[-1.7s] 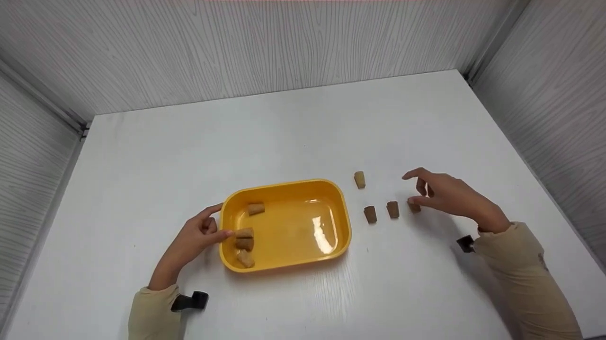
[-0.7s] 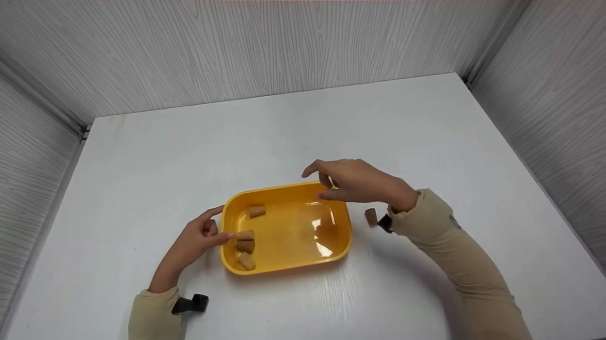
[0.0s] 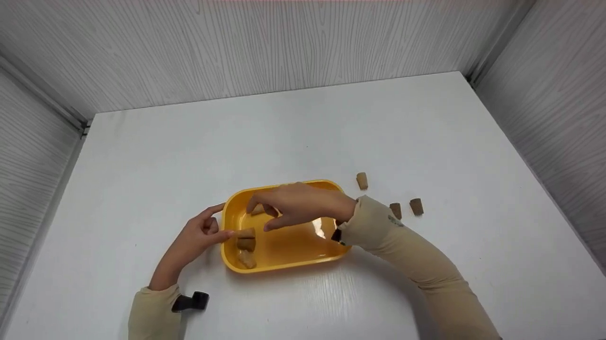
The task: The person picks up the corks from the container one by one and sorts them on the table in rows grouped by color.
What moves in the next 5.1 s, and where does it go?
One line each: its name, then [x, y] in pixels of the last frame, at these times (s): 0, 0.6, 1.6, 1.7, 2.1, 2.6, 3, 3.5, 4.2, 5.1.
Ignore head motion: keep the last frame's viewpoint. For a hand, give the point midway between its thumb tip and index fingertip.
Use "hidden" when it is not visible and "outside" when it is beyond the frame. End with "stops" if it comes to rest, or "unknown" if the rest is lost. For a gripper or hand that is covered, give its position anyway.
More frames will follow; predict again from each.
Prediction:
light tan cork: [246, 259] [246, 259] [247, 259] [247, 259] [249, 241] [296, 191] [341, 172] [376, 172] [386, 176] [385, 176]
right hand: [254, 219] [246, 249] [248, 251] [247, 251] [250, 235] [294, 188] [340, 170] [374, 170] [385, 172] [376, 165]

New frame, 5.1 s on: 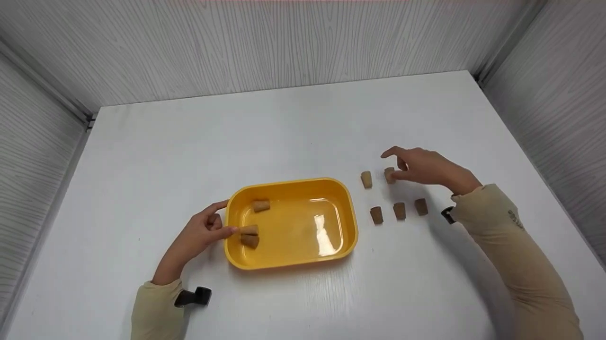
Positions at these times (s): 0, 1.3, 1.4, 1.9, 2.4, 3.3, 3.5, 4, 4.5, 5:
light tan cork: [249, 230] [249, 230] [249, 230] [249, 230] [249, 230] [256, 227] [256, 226] [262, 228] stops
right hand: [381, 164] [264, 184] [259, 190] [251, 214] [250, 222] [254, 223] [256, 224] [260, 221] [262, 224] [262, 231]

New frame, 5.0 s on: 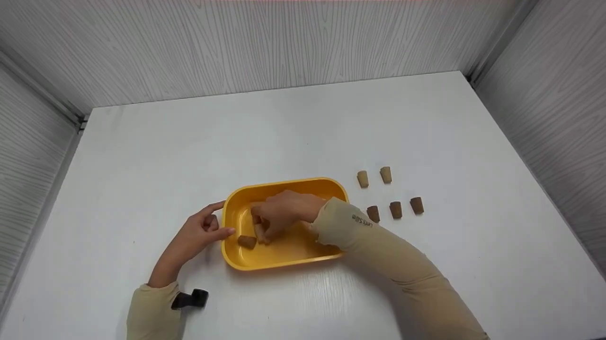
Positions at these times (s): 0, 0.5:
light tan cork: [260, 232] [259, 215]
right hand: [260, 232] [260, 212]

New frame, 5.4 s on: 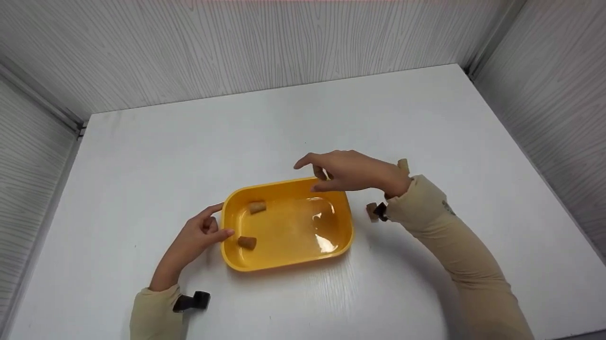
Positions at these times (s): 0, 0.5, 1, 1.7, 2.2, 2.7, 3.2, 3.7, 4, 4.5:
dark brown cork: [246, 243] [246, 243] [246, 243] [247, 243] [248, 242] [258, 239] [262, 238] [266, 237] [265, 238] [272, 210]
right hand: [299, 176] [264, 200] [248, 222] [243, 239] [245, 238] [253, 237] [258, 236] [262, 233] [265, 238] [271, 212]

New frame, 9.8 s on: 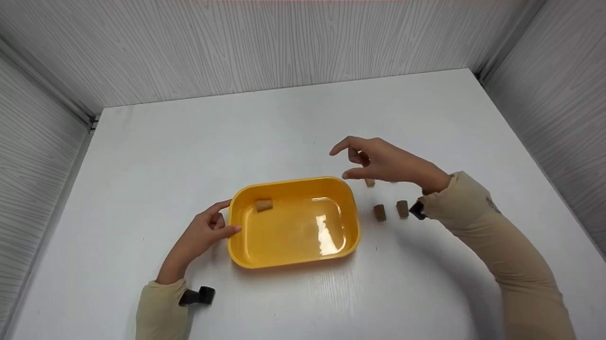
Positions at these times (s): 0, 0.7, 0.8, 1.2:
right hand: [334, 162] [273, 169] [268, 173] [260, 185]

